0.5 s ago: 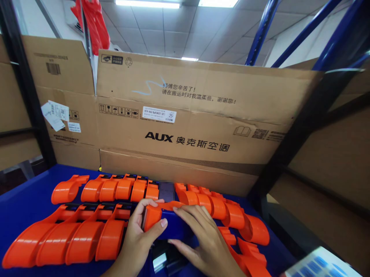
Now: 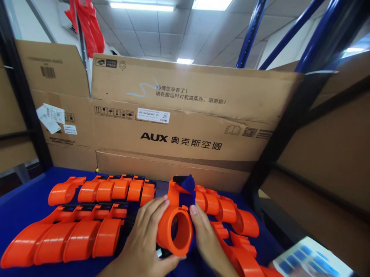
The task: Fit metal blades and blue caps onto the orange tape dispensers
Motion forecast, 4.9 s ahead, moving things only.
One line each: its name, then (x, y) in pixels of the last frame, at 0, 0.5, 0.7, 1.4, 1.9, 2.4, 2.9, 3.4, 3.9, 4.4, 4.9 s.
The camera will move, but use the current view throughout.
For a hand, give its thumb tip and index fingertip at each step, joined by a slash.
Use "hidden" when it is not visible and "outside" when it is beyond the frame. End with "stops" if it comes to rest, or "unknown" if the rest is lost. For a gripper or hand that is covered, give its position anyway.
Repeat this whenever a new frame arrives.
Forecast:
orange tape dispenser: (175, 220) (112, 188) (69, 169) (77, 183) (76, 188) stops
orange tape dispenser: (64, 192) (64, 192) (64, 192) (61, 191) (58, 190) (121, 193) (174, 239) (142, 227) (143, 235) (149, 239) (156, 241)
serrated metal blade: hidden hidden hidden hidden hidden hidden hidden hidden hidden (174, 211) (180, 202)
left hand: (176, 252)/(168, 202) (109, 203)/(119, 174) (72, 180)/(80, 155) (76, 193)/(87, 173) (68, 190)/(74, 178) (121, 213)/(133, 179) (172, 223)/(172, 195) (143, 196)/(143, 188) (145, 195)/(146, 189) (151, 202)/(150, 194) (157, 207)/(155, 197)
right hand: (192, 209)/(185, 195) (197, 197)/(178, 201) (200, 198)/(180, 203) (205, 198)/(183, 207) (204, 200)/(182, 210) (187, 201)/(177, 201) (186, 197)/(181, 204) (163, 227)/(155, 228) (166, 222)/(160, 232) (179, 206)/(179, 206) (187, 199)/(193, 199)

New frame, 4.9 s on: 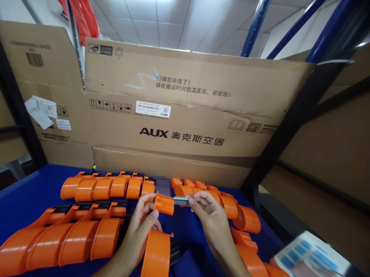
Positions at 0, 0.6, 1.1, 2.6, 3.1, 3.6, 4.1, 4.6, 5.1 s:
orange tape dispenser: (157, 242) (148, 239) (160, 245) (150, 245) (153, 248) (161, 248) (162, 251) (163, 252) (158, 255)
serrated metal blade: (182, 200) (180, 200) (178, 201) (162, 194) (166, 198) (165, 198) stops
black roller: hidden hidden hidden hidden hidden (179, 204) (169, 206) (166, 209) (163, 206)
left hand: (158, 206)/(155, 194) (151, 201)/(153, 194) (159, 210)/(159, 199) (152, 205)/(151, 193) (156, 209)/(155, 196) (159, 211)/(154, 194) (162, 216)/(158, 197) (165, 219)/(160, 199) (161, 216)/(157, 198)
right hand: (189, 197)/(194, 196) (189, 200)/(191, 197) (187, 202)/(187, 194) (173, 223)/(158, 217) (169, 220)/(162, 218) (181, 207)/(177, 201) (181, 211)/(177, 203) (176, 218)/(170, 207) (189, 240)/(182, 232)

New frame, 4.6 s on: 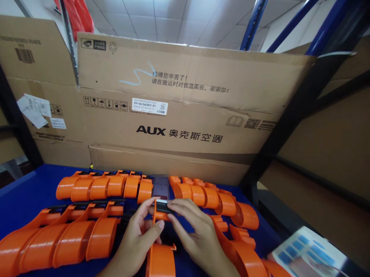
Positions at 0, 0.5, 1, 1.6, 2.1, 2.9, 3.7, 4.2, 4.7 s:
orange tape dispenser: (160, 251) (155, 254) (156, 253) (154, 250) (155, 250) (156, 249) (154, 258) (154, 256) (160, 252)
small blue cap: hidden hidden hidden (183, 210) (185, 211) (170, 216) (165, 220) (158, 215) (156, 215)
left hand: (162, 217)/(158, 197) (159, 214)/(155, 197) (160, 216)/(156, 199) (161, 213)/(158, 200) (161, 213)/(157, 202) (161, 213)/(157, 201) (167, 226)/(170, 207) (160, 215)/(164, 203) (158, 216)/(161, 209)
right hand: (173, 216)/(167, 206) (187, 238)/(181, 230) (186, 237)/(179, 227) (182, 208)/(181, 210) (179, 209)/(182, 213) (171, 221)/(176, 226) (169, 214)/(169, 208) (180, 210)/(177, 220) (194, 243)/(183, 240)

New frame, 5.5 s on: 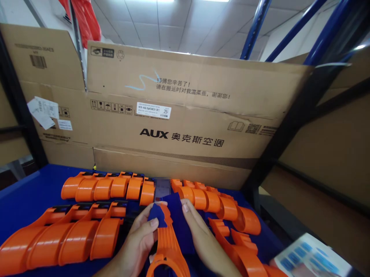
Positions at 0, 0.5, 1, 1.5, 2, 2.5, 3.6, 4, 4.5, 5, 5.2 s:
orange tape dispenser: (167, 248) (178, 239) (176, 234) (176, 233) (162, 225) (158, 210) (170, 222) (152, 208) (39, 176) (48, 191) (49, 192)
small blue cap: (157, 215) (153, 213) (154, 216) (155, 213) (148, 227) hidden (182, 183) (171, 175) hidden hidden hidden
blue plastic cover: (179, 219) (181, 209) (177, 210) (176, 208) (175, 222) (171, 221) (186, 211) (169, 203) hidden hidden hidden
left hand: (158, 218)/(163, 205) (157, 217)/(152, 197) (158, 216)/(151, 194) (159, 216)/(151, 193) (154, 224)/(148, 195) (159, 212)/(150, 198) (168, 242)/(164, 206) (140, 225)/(150, 194) (43, 179)/(48, 163) (46, 187)/(57, 178) (53, 178)/(62, 169)
right hand: (184, 205)/(178, 200) (182, 209)/(180, 198) (179, 213)/(177, 202) (179, 211)/(177, 201) (172, 233)/(173, 204) (171, 234)/(172, 204) (187, 212)/(177, 201) (196, 198)/(178, 196) (198, 192)/(194, 188) (194, 200)/(191, 183) (191, 206)/(188, 185)

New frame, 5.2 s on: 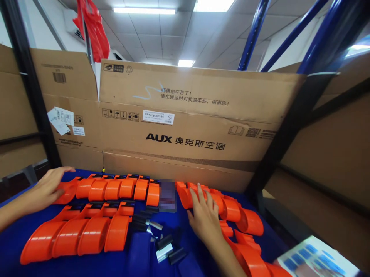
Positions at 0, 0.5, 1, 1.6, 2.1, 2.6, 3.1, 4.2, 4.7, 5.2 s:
orange tape dispenser: (183, 194) (185, 196) (177, 202) (158, 211) (158, 211) (157, 221) (160, 229) (163, 229) (164, 230) (170, 234)
serrated metal blade: hidden hidden hidden hidden hidden (183, 206) (191, 206) (188, 199) (185, 201) (177, 202)
left hand: (70, 179)/(77, 171) (172, 229)/(182, 211) (167, 199)/(168, 190) (158, 197)/(164, 209) (158, 196)/(162, 208) (159, 200)/(162, 197) (163, 201)/(166, 207) (164, 200)/(168, 201) (167, 203)/(166, 195) (172, 210)/(169, 196)
right hand: (195, 207)/(191, 187) (191, 206)/(187, 191) (181, 228)/(184, 213) (174, 252)/(166, 250) (172, 249)/(164, 235) (186, 207)/(184, 206) (192, 200)/(192, 191) (190, 199)/(192, 203) (187, 202)/(191, 206) (185, 211)/(181, 204)

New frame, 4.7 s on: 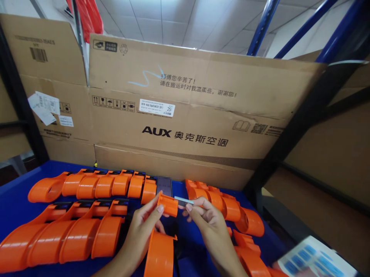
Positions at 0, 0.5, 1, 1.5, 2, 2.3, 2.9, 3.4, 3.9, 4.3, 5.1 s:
orange tape dispenser: (160, 244) (166, 248) (148, 247) (149, 248) (164, 249) (168, 253) (161, 251) (156, 249) (159, 251) (160, 253) (162, 250)
serrated metal blade: (184, 202) (175, 202) (165, 192) (165, 194) (168, 198) (169, 202) (166, 199) (161, 194) (164, 197) (166, 200) (165, 200)
black roller: hidden hidden hidden hidden (187, 199) (174, 209) (166, 205) (160, 201) (163, 204) (166, 206) (165, 207)
left hand: (164, 205)/(163, 194) (169, 212)/(166, 196) (156, 201)/(156, 212) (156, 200)/(157, 205) (164, 208)/(162, 197) (170, 214)/(169, 202) (165, 211)/(165, 199) (163, 208)/(160, 193) (164, 211)/(161, 196) (166, 214)/(163, 197) (168, 211)/(164, 200)
right hand: (186, 203)/(190, 208) (183, 214)/(179, 205) (178, 221)/(169, 212) (170, 238)/(165, 232) (190, 206)/(189, 196) (183, 214)/(177, 201) (178, 224)/(173, 204) (175, 235)/(170, 213) (183, 217)/(178, 210) (173, 232)/(167, 223) (180, 210)/(183, 207)

